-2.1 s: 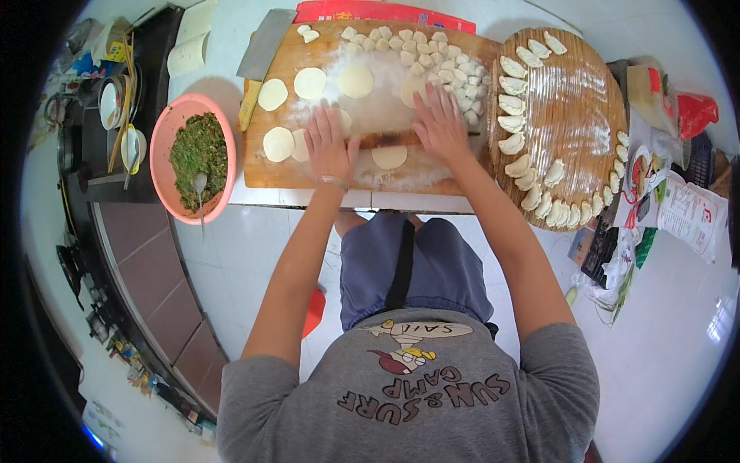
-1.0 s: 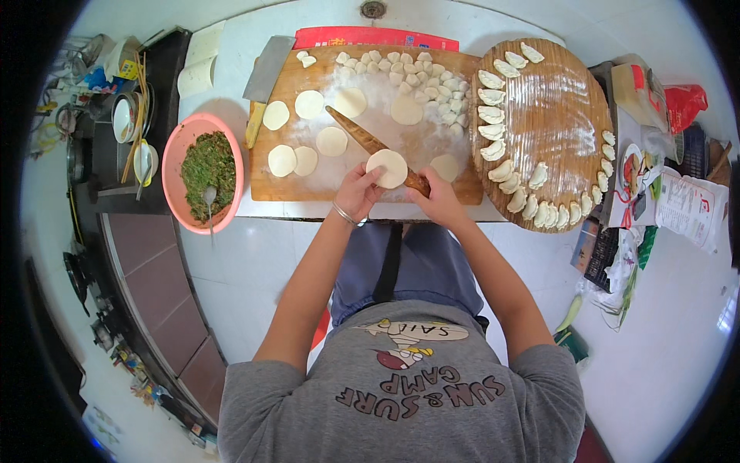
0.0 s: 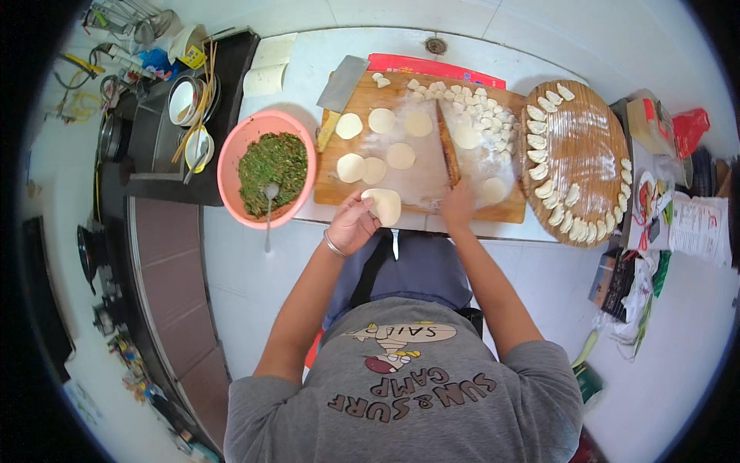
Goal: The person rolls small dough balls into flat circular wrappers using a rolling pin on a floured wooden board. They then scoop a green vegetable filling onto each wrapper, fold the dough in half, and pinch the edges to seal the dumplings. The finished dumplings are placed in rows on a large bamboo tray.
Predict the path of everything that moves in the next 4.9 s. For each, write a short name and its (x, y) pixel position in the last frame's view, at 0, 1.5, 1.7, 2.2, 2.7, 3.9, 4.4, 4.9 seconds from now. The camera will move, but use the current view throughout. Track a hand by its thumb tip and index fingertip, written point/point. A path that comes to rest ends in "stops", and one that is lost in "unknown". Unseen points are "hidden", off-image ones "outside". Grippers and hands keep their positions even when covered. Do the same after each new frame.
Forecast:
wooden rolling pin: (447, 146) (429, 164) stops
round dumpling wrapper: (383, 206) (232, 214) (232, 212) (229, 202) (240, 193) (245, 186) (248, 186) (241, 190)
metal spoon: (269, 211) (300, 187) (302, 197) (299, 197) (268, 198) (275, 187) (266, 204) (277, 192)
left hand: (370, 199)/(378, 188) (237, 208)/(248, 199) (237, 206)/(247, 197) (227, 192)/(243, 187) (241, 171)/(266, 169) stops
right hand: (447, 189)/(462, 177) (307, 206)/(300, 194) (303, 208)/(299, 202) (305, 192)/(300, 194) (278, 214)/(270, 201) (286, 199)/(278, 188) (278, 222)/(261, 211) (284, 203)/(279, 193)

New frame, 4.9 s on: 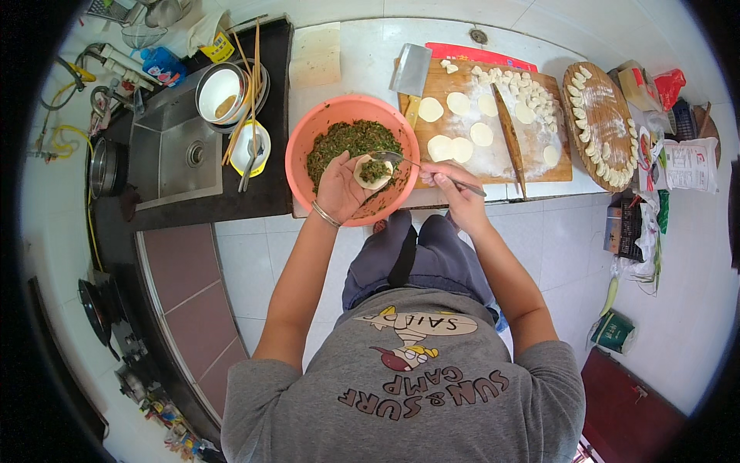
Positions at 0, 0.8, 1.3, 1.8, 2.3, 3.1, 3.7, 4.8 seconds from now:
round dumpling wrapper: (373, 171) (364, 170) (367, 168) (364, 166) (357, 165) (380, 159) (391, 166) (400, 163)
left hand: (347, 152)/(378, 154) (337, 152)/(369, 152) (340, 151)/(371, 149) (335, 152)/(365, 147) (326, 153)/(359, 147) (378, 150)/(386, 143) (388, 153)/(404, 153) (367, 144)/(400, 147)
right hand: (435, 178)/(424, 169) (433, 174)/(423, 176) (421, 180)/(412, 180) (428, 177)/(421, 179) (418, 170)/(415, 167) (413, 185)/(418, 169) (408, 184)/(407, 178) (427, 173)/(433, 163)

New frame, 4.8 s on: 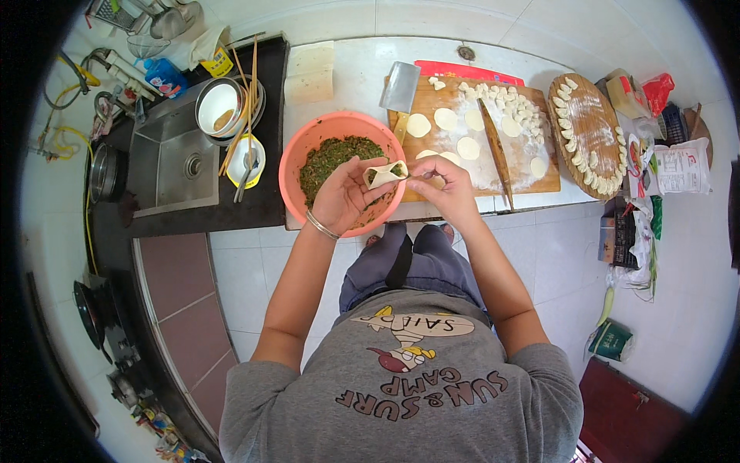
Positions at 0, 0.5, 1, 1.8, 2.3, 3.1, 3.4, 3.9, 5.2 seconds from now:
round dumpling wrapper: (385, 175) (390, 180) (391, 184) (392, 188) (393, 190) (395, 189) (395, 189) (398, 179) (409, 193)
left hand: (353, 156)/(384, 160) (361, 162)/(391, 165) (367, 166)/(394, 171) (373, 170)/(398, 175) (377, 174)/(399, 177) (383, 173)/(403, 177) (380, 171)/(402, 175) (366, 162)/(403, 161) (391, 178)/(416, 175)

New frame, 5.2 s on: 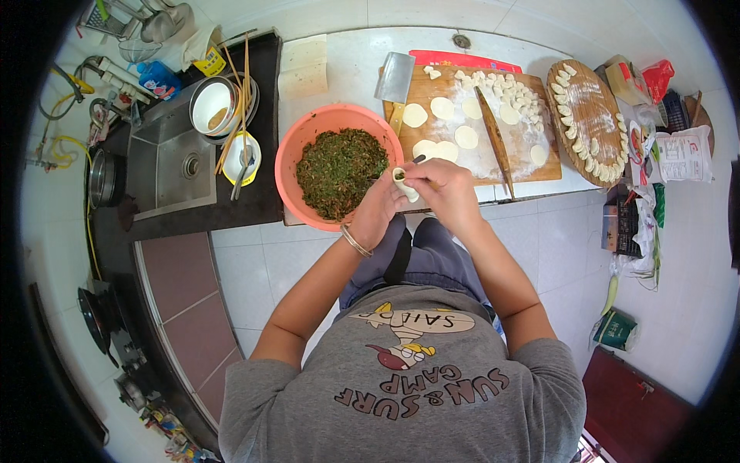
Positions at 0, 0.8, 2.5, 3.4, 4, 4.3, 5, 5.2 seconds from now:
round dumpling wrapper: (405, 184) (408, 194) (431, 162) (502, 172) (511, 180) (514, 186) (544, 201) (551, 202)
left hand: (386, 169)/(412, 166) (386, 167)/(417, 169) (390, 137)/(440, 142) (473, 140)/(510, 155) (491, 144)/(520, 166) (500, 154)/(525, 173) (543, 170)/(552, 189) (552, 168)/(560, 193)
right hand: (408, 183)/(409, 174) (410, 184)/(404, 175) (457, 186)/(454, 179) (524, 189)/(523, 180) (534, 195)/(532, 185) (529, 198)/(529, 189) (553, 212)/(555, 202) (573, 211)/(575, 200)

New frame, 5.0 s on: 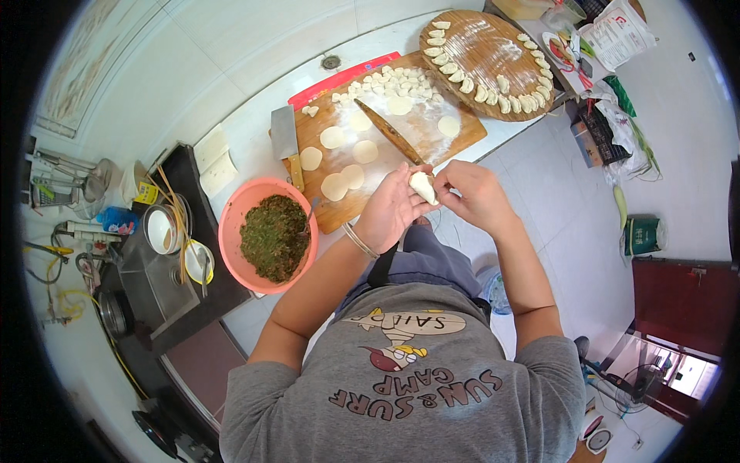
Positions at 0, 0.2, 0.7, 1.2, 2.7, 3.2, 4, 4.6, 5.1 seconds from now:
round dumpling wrapper: (423, 188) (434, 183) (460, 168) (473, 146) (501, 136) (504, 129) (487, 75) stops
left hand: (400, 160)/(433, 168) (409, 152)/(445, 166) (439, 142)/(465, 153) (451, 122)/(476, 136) (481, 110)/(502, 130) (485, 104)/(504, 124) (449, 99)/(449, 113) (335, 193)/(326, 181) (339, 193)/(329, 195)
right hand: (441, 192)/(437, 181) (461, 180)/(452, 169) (471, 168)/(465, 159) (485, 142)/(477, 139) (505, 131)/(500, 124) (507, 124)/(496, 113) (485, 82)/(486, 76) (434, 117)/(435, 108) (406, 169)/(410, 160)

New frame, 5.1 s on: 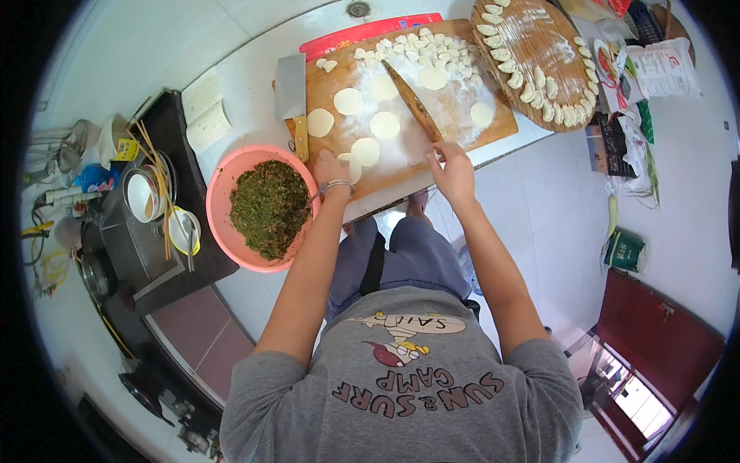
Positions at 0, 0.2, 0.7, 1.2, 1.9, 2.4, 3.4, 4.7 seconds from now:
metal spoon: (313, 198) (313, 198) (314, 196) (306, 216) (312, 216) (303, 215) (337, 202) (312, 215)
round dumpling wrapper: (348, 168) (355, 171) (312, 242) (265, 266) (245, 254) (264, 235) (268, 235) (247, 246)
left hand: (345, 160)/(333, 161) (349, 164)/(340, 163) (309, 234)/(312, 223) (260, 262)/(265, 247) (237, 251)/(245, 236) (250, 215)/(275, 200) (255, 207)/(283, 196) (234, 236)/(248, 220)
right hand: (429, 158)/(435, 148) (432, 168)/(439, 160) (328, 186)/(330, 188) (309, 218)/(314, 211) (324, 200)/(320, 208) (334, 212)/(324, 209) (373, 200)/(363, 195) (326, 207)/(321, 209)

